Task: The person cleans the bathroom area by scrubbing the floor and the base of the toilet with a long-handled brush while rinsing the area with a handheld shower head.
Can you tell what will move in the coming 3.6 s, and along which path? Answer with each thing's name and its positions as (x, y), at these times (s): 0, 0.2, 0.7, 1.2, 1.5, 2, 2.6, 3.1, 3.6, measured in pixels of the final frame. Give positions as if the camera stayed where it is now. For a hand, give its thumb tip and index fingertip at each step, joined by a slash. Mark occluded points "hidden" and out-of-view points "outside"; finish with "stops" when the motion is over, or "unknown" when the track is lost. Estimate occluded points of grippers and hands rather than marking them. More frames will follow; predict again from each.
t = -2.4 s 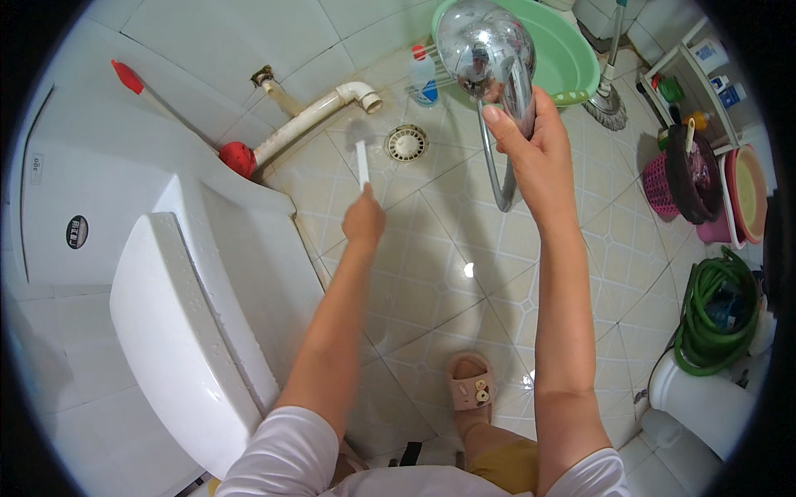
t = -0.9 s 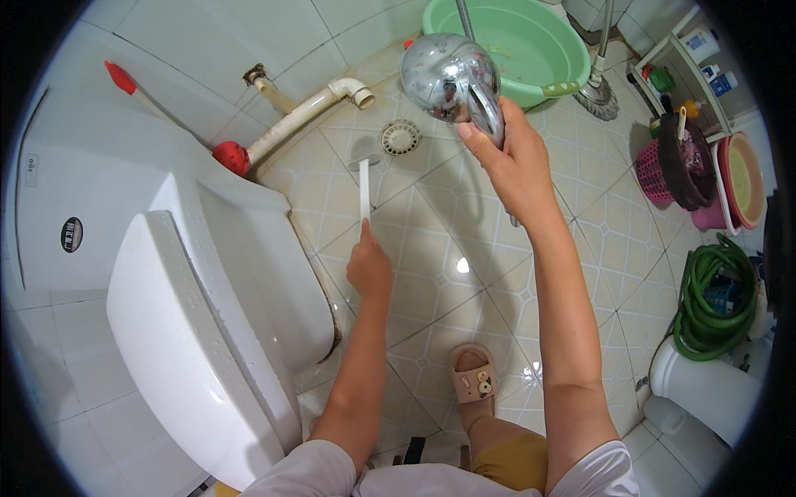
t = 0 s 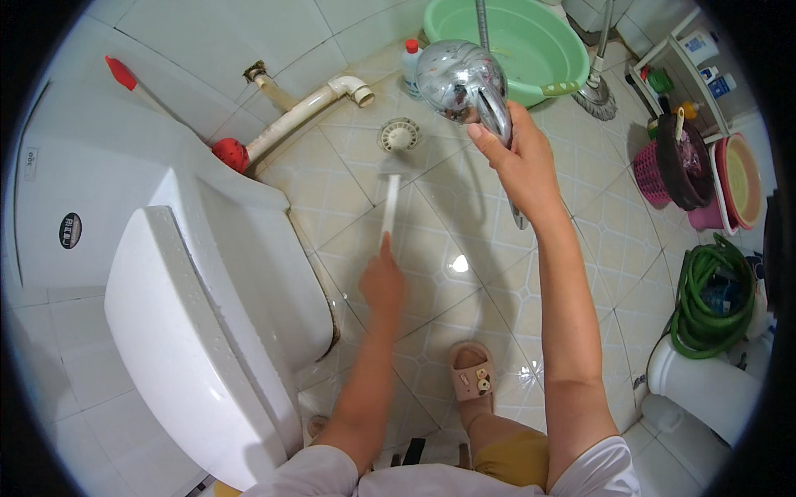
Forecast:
white long-handled scrub brush: (392, 201) (391, 175) (487, 226) (447, 163) (461, 178) (379, 222) (397, 249) (353, 205) (367, 239)
chrome handheld shower head: (468, 87) (501, 71) (541, 67) (550, 67) (530, 73) (497, 86) (446, 116) (455, 110) (478, 107)
left hand: (393, 258)/(387, 234) (393, 234)/(389, 210) (455, 272)/(472, 248) (438, 219)/(443, 192) (448, 230)/(454, 205) (389, 282)/(382, 260) (400, 314)/(396, 290) (380, 264)/(365, 239) (381, 307)/(371, 281)
right hand: (475, 128)/(488, 121) (501, 115)/(513, 111) (536, 109)/(544, 106) (539, 105)/(548, 103) (526, 114)/(535, 106) (501, 126)/(511, 117) (465, 160)/(480, 139) (468, 151)/(481, 133) (487, 145)/(498, 136)

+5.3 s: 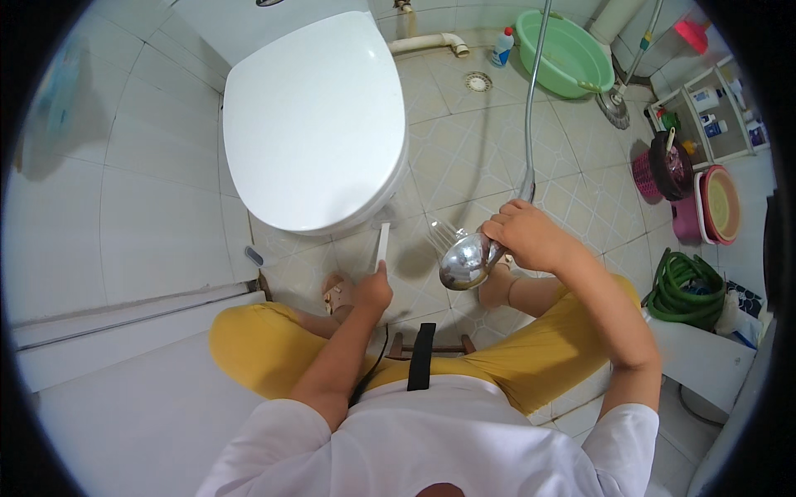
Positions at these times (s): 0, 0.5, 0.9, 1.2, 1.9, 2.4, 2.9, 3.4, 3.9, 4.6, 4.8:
white long-handled scrub brush: (383, 239) (374, 228) (364, 240) (300, 234) (369, 239) (341, 225) (352, 231) (404, 256) (373, 268) (401, 247) (396, 261)
chrome handheld shower head: (474, 257) (461, 257) (448, 264) (438, 251) (446, 255) (448, 259) (447, 263) (454, 262) (463, 274) (486, 293) (491, 275)
left hand: (380, 282)/(380, 260) (351, 262)/(359, 242) (339, 281)/(346, 260) (305, 265)/(305, 259) (387, 257)/(388, 255) (376, 248)/(357, 238) (374, 257)/(360, 251) (399, 284)/(397, 278) (344, 281)/(345, 280) (373, 265)/(379, 262) (370, 265)/(376, 262)
right hand: (512, 247)/(492, 238) (500, 247)/(484, 239) (484, 250)/(464, 245) (468, 238)/(449, 236) (468, 250)/(457, 243) (467, 253)/(457, 247) (468, 258)/(453, 250) (481, 254)/(465, 245) (491, 261)/(478, 257) (506, 271)/(494, 273) (513, 252)/(504, 254)

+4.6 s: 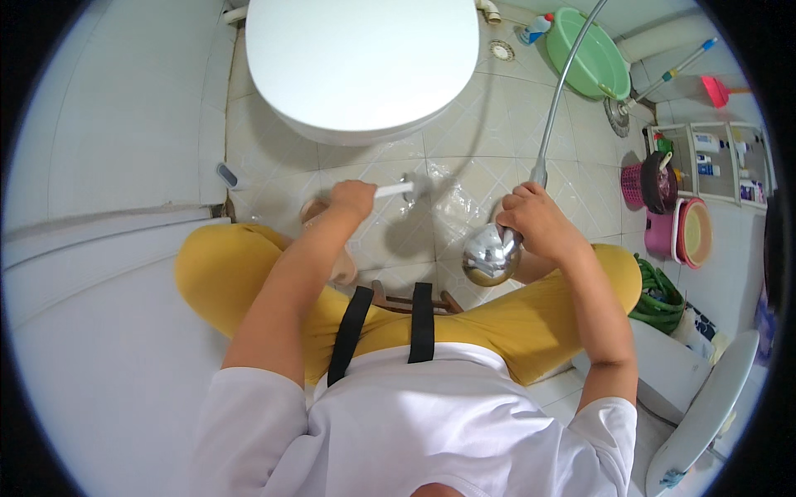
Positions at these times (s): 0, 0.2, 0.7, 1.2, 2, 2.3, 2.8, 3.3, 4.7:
white long-handled scrub brush: (396, 189) (386, 203) (476, 169) hidden hidden (560, 141) (558, 159) (562, 165) (496, 356)
chrome handheld shower head: (496, 250) (504, 232) (512, 208) (509, 189) (577, 195) (548, 172) (540, 190) (537, 189) (614, 277)
left hand: (362, 202)/(368, 200) (357, 202)/(363, 200) (452, 177)/(459, 173) (517, 137)/(503, 150) (575, 158)/(575, 158) (551, 153)/(550, 157) (541, 179)/(541, 177) (538, 171)/(537, 170) (603, 249)/(610, 238)
right hand: (520, 231)/(509, 231) (529, 214)/(522, 213) (535, 194)/(528, 192) (525, 173)/(522, 168) (578, 176)/(577, 169) (573, 171)/(576, 163) (544, 163)/(534, 168) (533, 185)/(532, 181) (481, 363)/(487, 363)

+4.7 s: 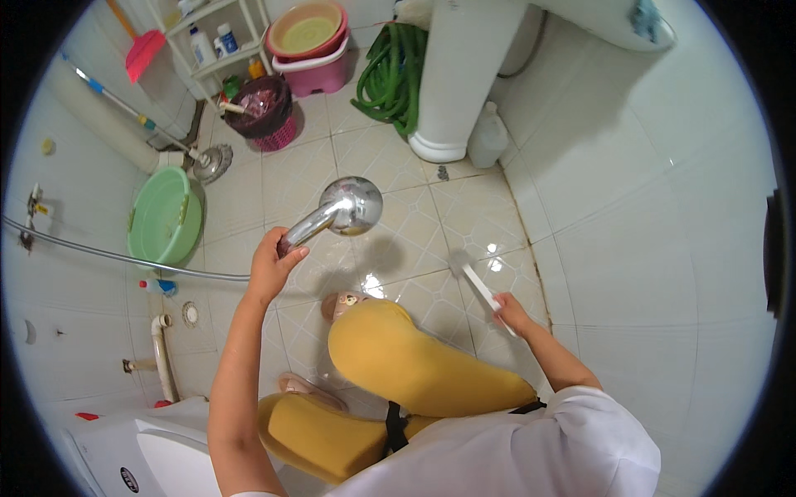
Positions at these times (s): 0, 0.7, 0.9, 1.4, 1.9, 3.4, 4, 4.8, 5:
white long-handled scrub brush: (480, 287) (493, 248) (471, 207) (475, 235) (512, 259) (502, 280) (542, 338) stops
chrome handheld shower head: (338, 211) (374, 210) (370, 196) (430, 172) (480, 159) (470, 173) (466, 167) (433, 139) (432, 141)
left hand: (304, 252)/(292, 242) (338, 251)/(322, 239) (336, 237)/(322, 227) (385, 204)/(374, 187) (436, 187)/(423, 168) (425, 206)/(415, 187) (426, 204)/(414, 182) (396, 195)/(391, 179) (395, 193)/(386, 180)
right hand: (488, 308)/(489, 296) (502, 278)/(503, 267) (475, 232)/(477, 222) (485, 268)/(485, 256) (519, 292)/(520, 283) (513, 317)/(511, 304) (546, 367)/(545, 357) (550, 375)/(550, 365) (552, 373)/(552, 363)

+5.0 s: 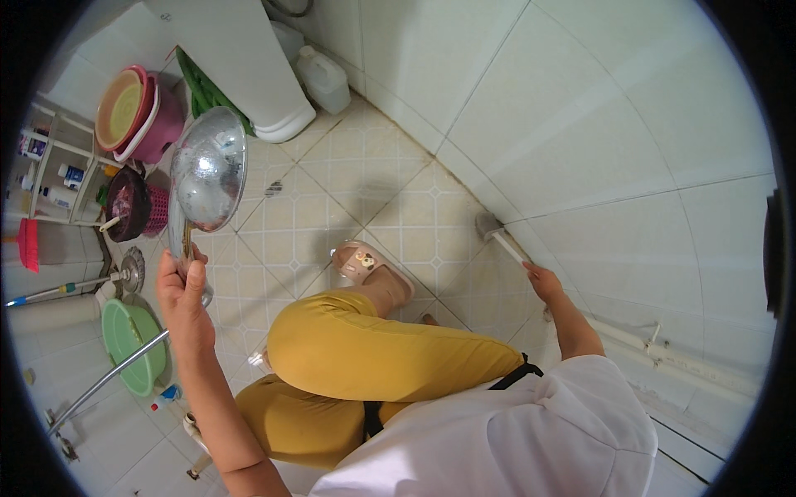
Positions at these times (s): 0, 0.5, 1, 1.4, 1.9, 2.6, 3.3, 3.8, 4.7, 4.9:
white long-handled scrub brush: (505, 245) (452, 189) (465, 204) (493, 229) (442, 179) (412, 146) (390, 125) (395, 131) (396, 139) (373, 157)
chrome handheld shower head: (204, 179) (223, 175) (225, 171) (232, 170) (236, 163) (238, 145) (221, 144) (227, 140) (213, 158) (202, 166)
left hand: (198, 265)/(194, 248) (208, 258)/(203, 247) (210, 249)/(203, 243) (211, 248)/(200, 236) (222, 235)/(210, 226) (227, 212)/(212, 204) (219, 202)/(206, 199) (219, 202)/(204, 200) (210, 213)/(201, 212) (201, 218)/(193, 218)
right hand: (530, 274)/(525, 263) (475, 221)/(470, 210) (487, 232)/(482, 221) (513, 254)/(508, 239) (467, 202)/(461, 189) (433, 161)/(431, 152) (412, 138)/(410, 132) (416, 149)/(414, 140) (416, 162)/(412, 150) (404, 172)/(399, 161)

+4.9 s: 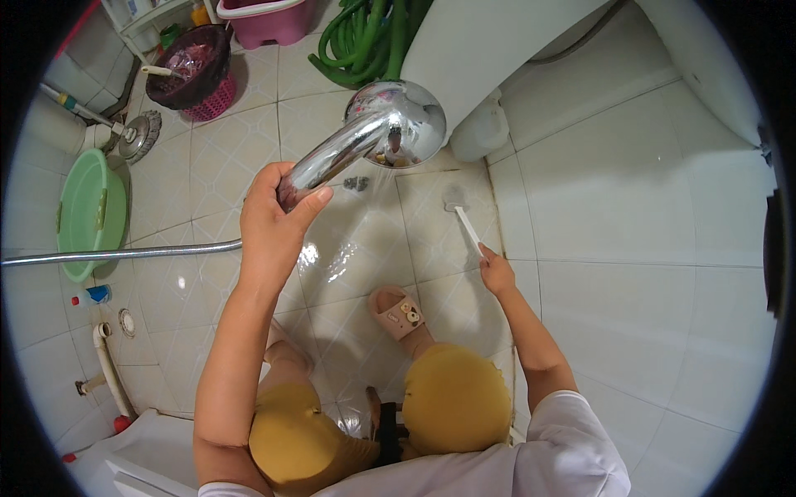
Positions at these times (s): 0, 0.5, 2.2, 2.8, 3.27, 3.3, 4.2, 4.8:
white long-handled scrub brush: (466, 224) (448, 201) (479, 196) (439, 187) (396, 195) (392, 199) (498, 281) (497, 313)
chrome handheld shower head: (379, 130) (347, 128) (258, 161) (290, 170) (278, 167) (282, 167) (516, 257) (579, 335)
left hand: (329, 190)/(309, 175) (308, 190)/(290, 181) (232, 220)/(224, 217) (256, 223)/(245, 216) (247, 226)/(235, 217) (250, 226)/(239, 216) (440, 318)/(425, 274) (502, 363)/(514, 333)
right hand: (485, 258)/(484, 243) (465, 234)/(465, 218) (479, 224)/(483, 213) (443, 219)/(444, 204) (418, 228)/(413, 213) (418, 233)/(413, 217) (499, 312)/(502, 299) (494, 324)/(497, 310)

